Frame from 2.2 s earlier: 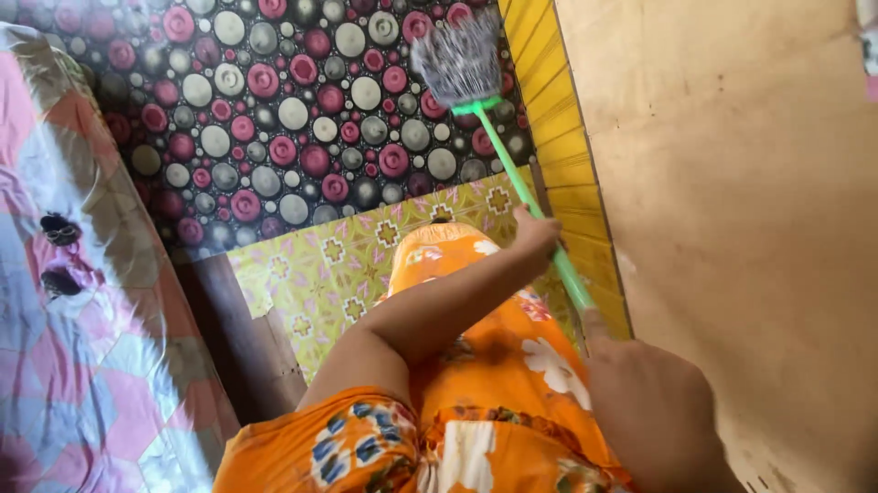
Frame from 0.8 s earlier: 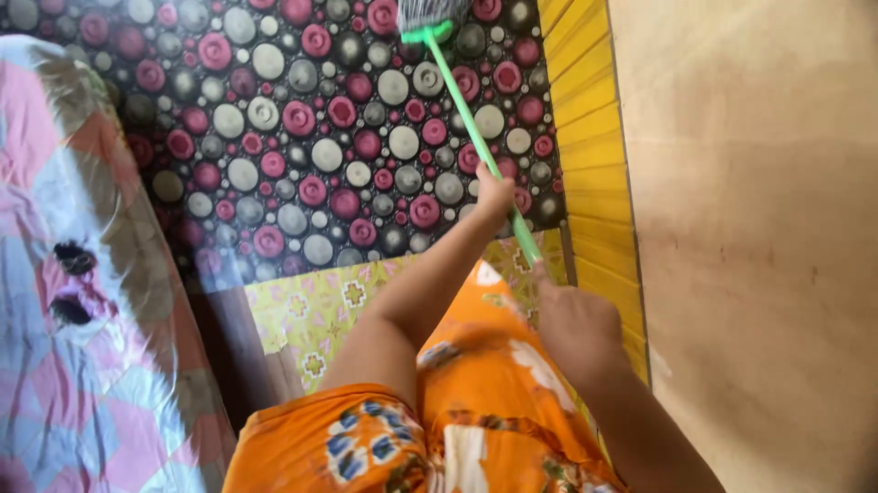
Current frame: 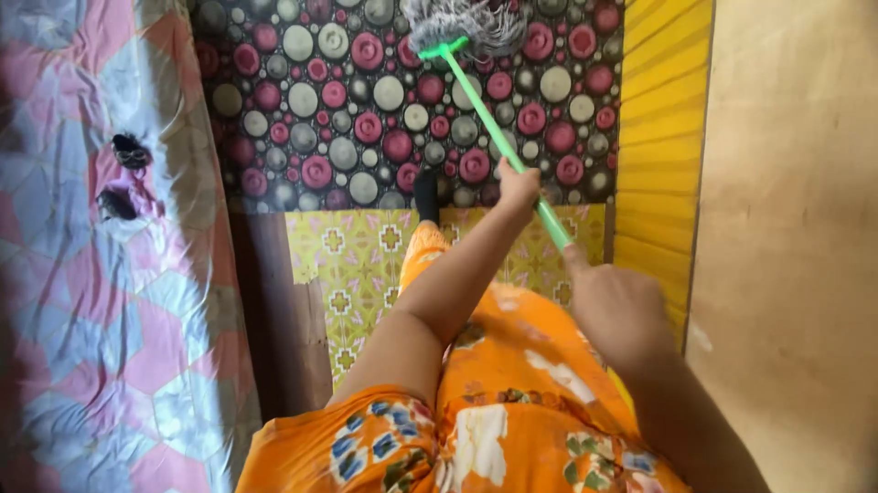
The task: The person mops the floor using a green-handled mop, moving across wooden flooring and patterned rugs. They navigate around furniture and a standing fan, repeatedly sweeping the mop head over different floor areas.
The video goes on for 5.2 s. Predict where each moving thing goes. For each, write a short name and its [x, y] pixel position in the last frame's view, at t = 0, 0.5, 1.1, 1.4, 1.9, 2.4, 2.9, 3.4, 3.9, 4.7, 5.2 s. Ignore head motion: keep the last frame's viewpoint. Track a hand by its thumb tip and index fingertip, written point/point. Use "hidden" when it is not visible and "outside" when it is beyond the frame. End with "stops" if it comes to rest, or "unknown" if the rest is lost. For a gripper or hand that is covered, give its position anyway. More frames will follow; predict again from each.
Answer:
green-handled string mop: [488, 120] outside [385, 91] [365, 103] outside outside [225, 30] outside outside outside outside
left hand: [528, 160]/[502, 163] [460, 78]/[438, 65] [454, 134]/[429, 130] [438, 146]/[415, 137] [369, 31]/[344, 27] [321, 1]/[320, 6] [319, 77]/[310, 79] outside outside outside outside
right hand: [586, 279]/[576, 253] [485, 151]/[472, 120] [474, 248]/[478, 206] [460, 248]/[458, 207] [353, 84]/[342, 58] [332, 77]/[317, 53] [300, 126]/[300, 111] outside outside outside outside

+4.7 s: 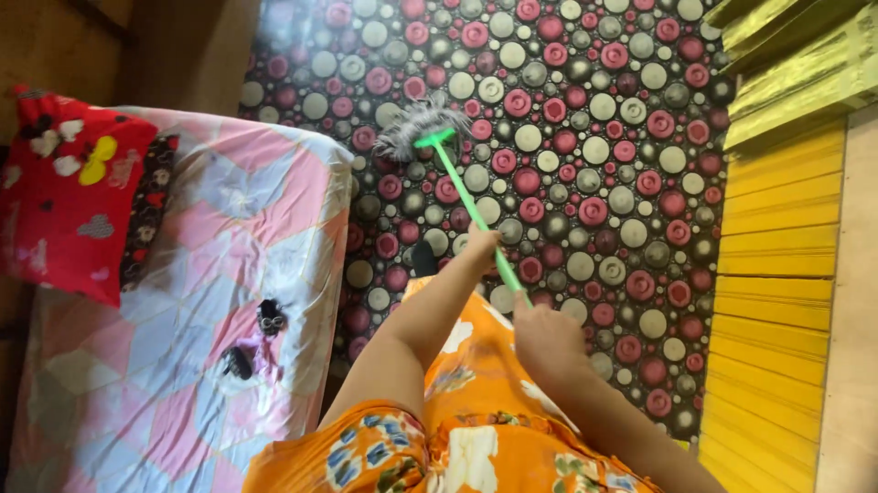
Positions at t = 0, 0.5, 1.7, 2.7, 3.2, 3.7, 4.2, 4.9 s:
green-handled string mop: [464, 193] [429, 62] [400, 56] outside outside outside outside outside
left hand: [499, 228]/[476, 223] [460, 106]/[434, 109] [440, 122]/[428, 111] [403, 44]/[388, 56] [361, 28]/[339, 45] [250, 26]/[236, 42] outside/[277, 21] [221, 5]/[212, 22]
right hand: [530, 321]/[521, 297] [470, 168]/[469, 150] [472, 163]/[454, 144] outside outside outside outside outside

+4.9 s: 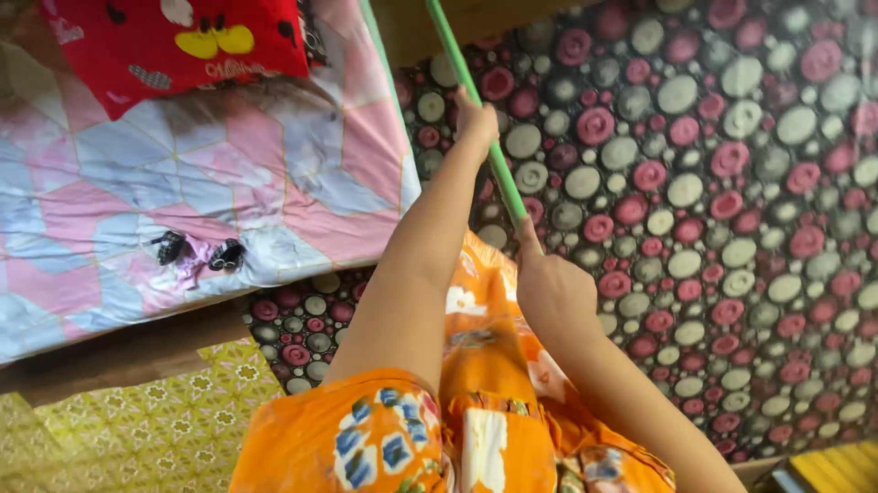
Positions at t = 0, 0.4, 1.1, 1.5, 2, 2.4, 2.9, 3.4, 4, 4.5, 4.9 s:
green-handled string mop: [460, 66] outside [634, 118] outside outside [776, 124] outside outside [735, 172] [821, 91] outside
left hand: [483, 107]/[463, 84] [510, 56]/[484, 35] [637, 159]/[614, 129] [616, 31]/outside [651, 48]/[616, 15] [761, 195]/[720, 152] [668, 42]/[639, 5] outside [694, 228]/[677, 200] [742, 158]/[730, 116] [827, 69]/[828, 30]
right hand: [531, 264]/[528, 217] [574, 203]/[564, 145] [723, 335]/[709, 297] [727, 180]/[701, 120] [767, 190]/[751, 146] outside [787, 182]/[764, 132] [776, 108]/[762, 66] [795, 425]/[786, 386] [774, 299]/[770, 267] [865, 142]/[864, 124]

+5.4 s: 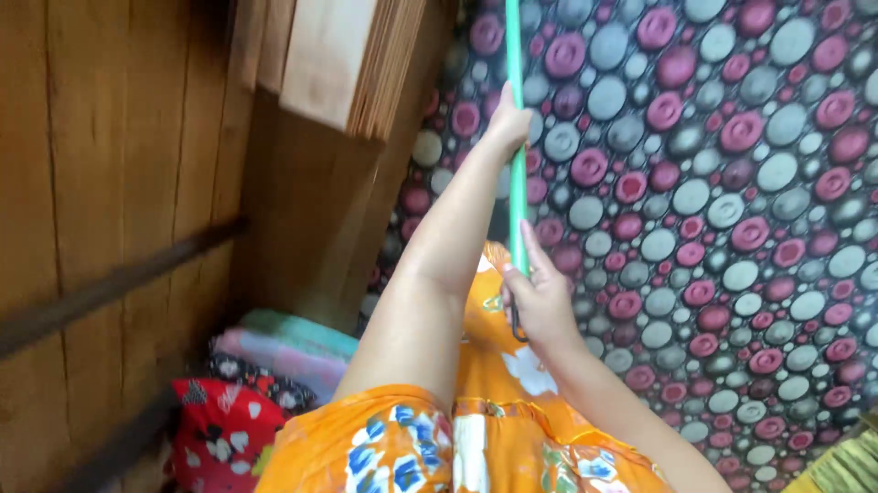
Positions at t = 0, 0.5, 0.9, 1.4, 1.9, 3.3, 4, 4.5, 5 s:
green-handled string mop: [514, 63] outside outside outside outside outside outside outside outside
left hand: [527, 113]/[507, 78] outside outside outside outside outside outside outside outside
right hand: [508, 268]/[527, 219] [558, 93]/[584, 57] outside [625, 65]/[650, 12] [566, 98]/[588, 59] outside outside outside outside

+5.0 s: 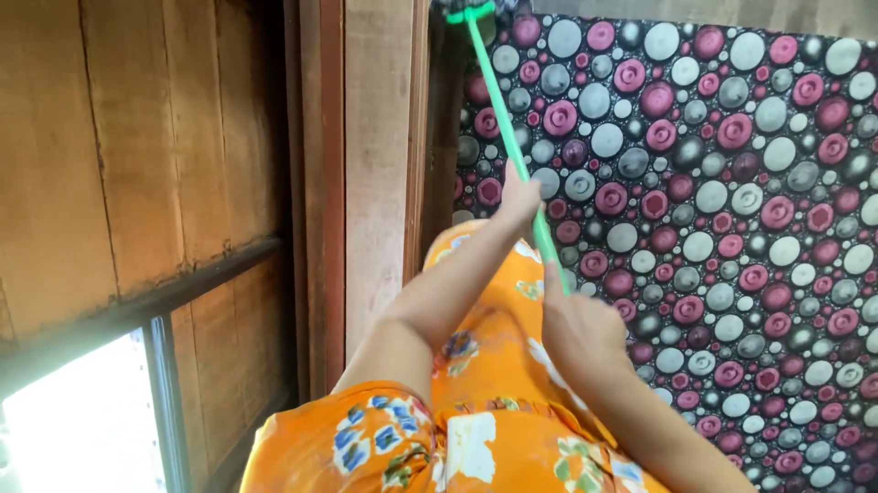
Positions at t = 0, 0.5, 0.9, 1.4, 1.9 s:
green-handled string mop: [503, 120] outside outside outside outside
left hand: [536, 185]/[513, 160] [565, 30]/[531, 15] [601, 33]/[579, 21] outside outside
right hand: [563, 311]/[555, 263] [602, 118]/[589, 78] [705, 87]/[659, 50] outside outside

